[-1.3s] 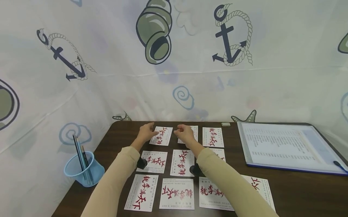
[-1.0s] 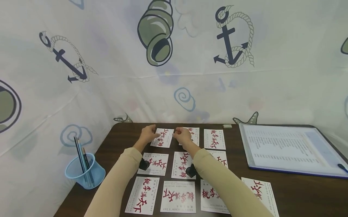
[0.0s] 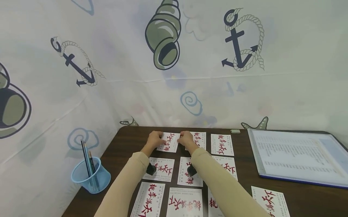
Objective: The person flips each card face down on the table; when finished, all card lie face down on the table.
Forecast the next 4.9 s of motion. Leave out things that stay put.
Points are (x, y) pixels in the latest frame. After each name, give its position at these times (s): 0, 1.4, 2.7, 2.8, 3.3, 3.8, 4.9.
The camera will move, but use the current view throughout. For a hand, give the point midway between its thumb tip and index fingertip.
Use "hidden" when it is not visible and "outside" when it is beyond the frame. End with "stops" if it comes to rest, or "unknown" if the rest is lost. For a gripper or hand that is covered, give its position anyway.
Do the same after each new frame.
white card with red calligraphy: (169, 142) (169, 141) (169, 136) (168, 136) (171, 131) (167, 139) (167, 142)
left hand: (161, 138) (160, 134) (163, 120) (164, 119) (158, 130) (156, 137) (156, 141)
right hand: (175, 136) (175, 133) (167, 134) (169, 133) (175, 134) (172, 141) (171, 143)

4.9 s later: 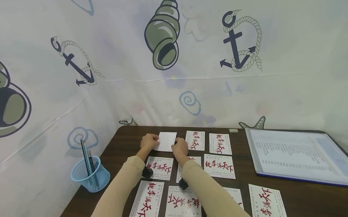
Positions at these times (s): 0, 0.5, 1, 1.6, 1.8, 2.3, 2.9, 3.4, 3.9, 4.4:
white card with red calligraphy: (195, 140) (195, 140) (195, 140) (195, 140) (195, 140) (195, 139) (196, 138) (196, 139) (192, 132) (190, 128)
left hand: (155, 140) (156, 136) (179, 134) (184, 137) (184, 137) (184, 138) (184, 134) (182, 130) (181, 126) (185, 119)
right hand: (170, 142) (183, 134) (199, 132) (199, 134) (200, 135) (199, 131) (199, 129) (199, 132) (183, 138) (188, 132)

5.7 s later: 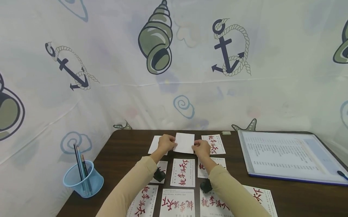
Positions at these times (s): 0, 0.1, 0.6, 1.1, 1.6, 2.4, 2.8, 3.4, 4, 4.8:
white card with red calligraphy: (213, 145) (213, 145) (213, 145) (213, 145) (213, 145) (214, 143) (214, 143) (213, 142) (211, 141) (205, 131)
left hand: (172, 142) (172, 143) (172, 144) (172, 145) (192, 139) (200, 144) (200, 144) (200, 142) (197, 132) (196, 126)
right hand: (189, 144) (188, 145) (189, 146) (191, 144) (214, 136) (215, 136) (216, 136) (216, 135) (214, 135) (197, 138)

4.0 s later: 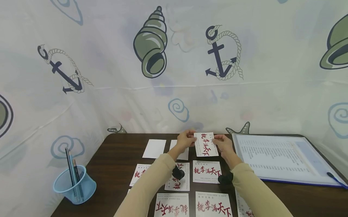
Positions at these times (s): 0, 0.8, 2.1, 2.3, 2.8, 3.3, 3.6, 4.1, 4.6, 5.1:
white card with red calligraphy: (206, 145) (199, 134) (203, 143) (204, 146) stops
left hand: (192, 136) (190, 129) (190, 142) (191, 146) (192, 150) (191, 150) (187, 142) (155, 151) (136, 163) (134, 167)
right hand: (209, 138) (191, 141) (208, 144) (209, 148) (210, 149) (210, 150) (209, 144) (175, 150) (156, 163) (157, 168)

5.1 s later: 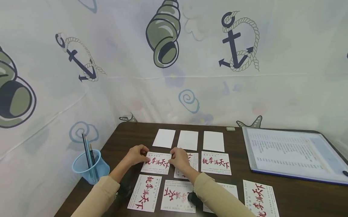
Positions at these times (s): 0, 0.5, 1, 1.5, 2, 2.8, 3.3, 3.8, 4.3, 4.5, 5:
white card with red calligraphy: (157, 163) (156, 164) (158, 157) (162, 148) (163, 141) (166, 140) (161, 147) (155, 157) (156, 159) stops
left hand: (144, 156) (144, 154) (146, 145) (150, 139) (156, 133) (154, 134) (146, 146) (140, 153) stops
right hand: (165, 157) (166, 157) (168, 150) (164, 147) (158, 149) (171, 143) (168, 152) (162, 162) (162, 165) (162, 166) (164, 163)

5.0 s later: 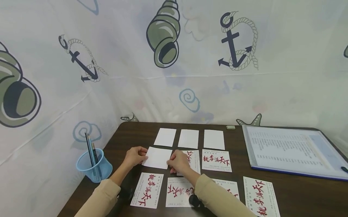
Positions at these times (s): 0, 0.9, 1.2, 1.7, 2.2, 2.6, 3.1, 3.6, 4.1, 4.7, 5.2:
white card with red calligraphy: (188, 163) (188, 163) (188, 163) (188, 163) (188, 160) (187, 153) (187, 143) (182, 149) (185, 149) (185, 159) (185, 162)
left hand: (143, 154) (169, 152) (175, 155) (176, 155) (176, 148) (176, 140) (179, 134) (183, 134) (172, 148) (172, 158) (172, 160)
right hand: (165, 161) (193, 152) (193, 153) (194, 151) (193, 148) (188, 146) (179, 150) (185, 148) (191, 150) (191, 161) (191, 164)

